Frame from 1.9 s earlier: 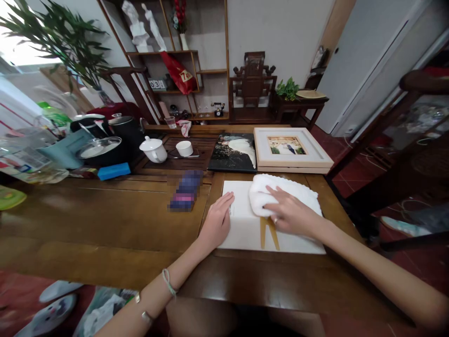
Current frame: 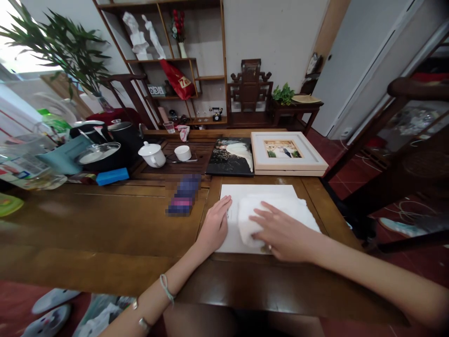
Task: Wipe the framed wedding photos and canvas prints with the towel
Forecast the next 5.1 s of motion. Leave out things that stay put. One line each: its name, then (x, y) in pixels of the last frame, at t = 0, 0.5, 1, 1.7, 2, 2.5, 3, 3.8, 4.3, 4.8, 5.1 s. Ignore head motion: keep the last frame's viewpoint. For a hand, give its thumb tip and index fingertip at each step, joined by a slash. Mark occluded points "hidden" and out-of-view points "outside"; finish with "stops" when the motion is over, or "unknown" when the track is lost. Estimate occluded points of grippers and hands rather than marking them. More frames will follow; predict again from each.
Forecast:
white towel: (275, 219) (286, 253) (265, 203) (311, 202) (276, 194) (270, 197) (312, 244) (273, 236) (271, 196) (268, 231) (263, 193)
right hand: (267, 246)/(255, 240) (265, 291)/(256, 276) (256, 206)/(248, 207) (297, 191)/(281, 187) (263, 185)/(252, 186) (267, 195)/(259, 196) (316, 260)/(293, 263) (254, 265)/(243, 258) (267, 215)/(250, 209) (268, 264)/(249, 260) (254, 214)/(240, 208)

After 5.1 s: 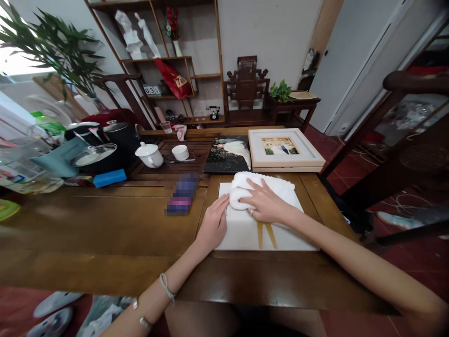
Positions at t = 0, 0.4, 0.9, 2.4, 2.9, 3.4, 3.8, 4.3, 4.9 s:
white towel: (261, 190) (264, 239) (238, 192) (278, 236) (255, 194) (287, 207) (293, 197) (295, 196) (292, 211)
white wedding portrait print with gold stand: (264, 216) (264, 216) (264, 216) (264, 216) (264, 216) (264, 216) (267, 217) (270, 218) (248, 264)
left hand: (224, 211)/(234, 199) (225, 211)/(234, 199) (224, 211)/(235, 200) (224, 212)/(233, 199) (216, 209)/(226, 196) (226, 219)/(227, 203) (227, 217)/(224, 200) (224, 210)/(209, 192) (195, 242)/(169, 217)
right hand: (253, 211)/(238, 205) (268, 271)/(252, 271) (234, 194)/(227, 198) (288, 265)/(266, 267) (247, 216)/(231, 211) (299, 226)/(281, 225) (286, 217)/(272, 211) (294, 214)/(282, 207) (276, 288)/(252, 273)

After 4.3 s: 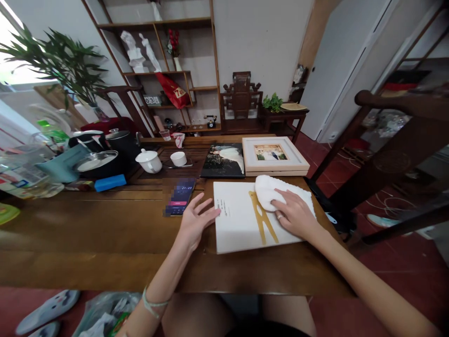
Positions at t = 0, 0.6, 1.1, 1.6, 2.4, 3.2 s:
white towel: (282, 197) (280, 210) stops
white wedding portrait print with gold stand: (258, 214) (234, 245) (239, 183) (207, 171) (216, 152) (220, 153)
left hand: (218, 208)/(204, 193) (192, 229)/(170, 211) (210, 226)/(208, 205) (203, 187)/(198, 174) (216, 159)/(213, 153) (215, 170)/(210, 170)
right hand: (279, 212)/(270, 206) (260, 269)/(239, 256) (266, 170)/(264, 164) (240, 170)/(238, 168) (225, 164)/(215, 157) (229, 164)/(222, 159)

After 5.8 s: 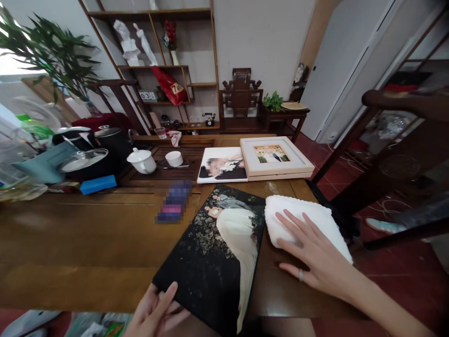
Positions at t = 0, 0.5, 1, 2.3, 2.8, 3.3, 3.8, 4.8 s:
white towel: (305, 227) (308, 208) (283, 216) (286, 198) (285, 198) (291, 198) (279, 226) (278, 208)
dark wedding photo print: (216, 251) (224, 254) (250, 223) (256, 218) stops
left hand: (184, 286)/(176, 276) (180, 266)/(181, 253) (218, 199)/(216, 199) (226, 209)/(228, 198) (227, 212)/(227, 197) (224, 209)/(227, 196) stops
right hand: (287, 256)/(283, 245) (323, 231)/(311, 221) (296, 233)/(284, 237) (298, 217)/(287, 217) (294, 215)/(282, 213) (286, 212)/(276, 206) (280, 250)/(267, 247) (274, 228)/(259, 222)

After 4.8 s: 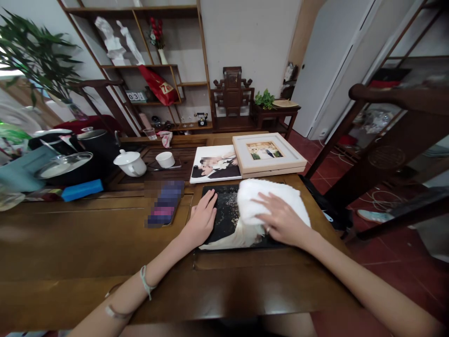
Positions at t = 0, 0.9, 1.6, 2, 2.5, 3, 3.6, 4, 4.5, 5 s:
white towel: (272, 204) (258, 200) (256, 217) (262, 192) (258, 235) (262, 235) (264, 209) (269, 191) (247, 228) (266, 209)
right hand: (268, 224)/(253, 220) (251, 221)/(236, 215) (253, 244)/(241, 241) (262, 207)/(251, 204) (268, 262)/(255, 266) (264, 263)/(252, 265) (268, 230)/(253, 229) (267, 206)/(255, 201) (245, 257)/(236, 255) (249, 227)/(238, 217)

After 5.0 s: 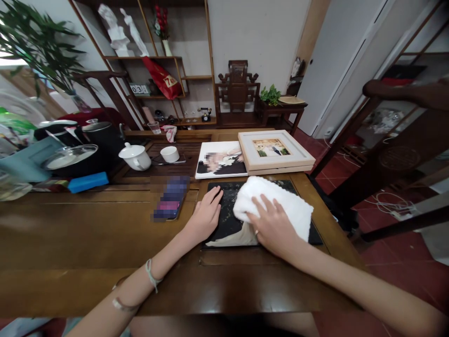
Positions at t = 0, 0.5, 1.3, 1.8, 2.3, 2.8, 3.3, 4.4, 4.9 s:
white towel: (274, 207) (261, 213) (251, 197) (248, 187) (252, 223) (261, 221) (269, 201) (251, 232) (256, 209)
right hand: (256, 224)/(245, 214) (243, 235)/(231, 222) (239, 202)/(231, 199) (238, 191)/(229, 189) (235, 255)/(226, 246) (239, 246)/(235, 240) (266, 213)/(253, 209) (256, 267)/(244, 266) (254, 234)/(238, 232)

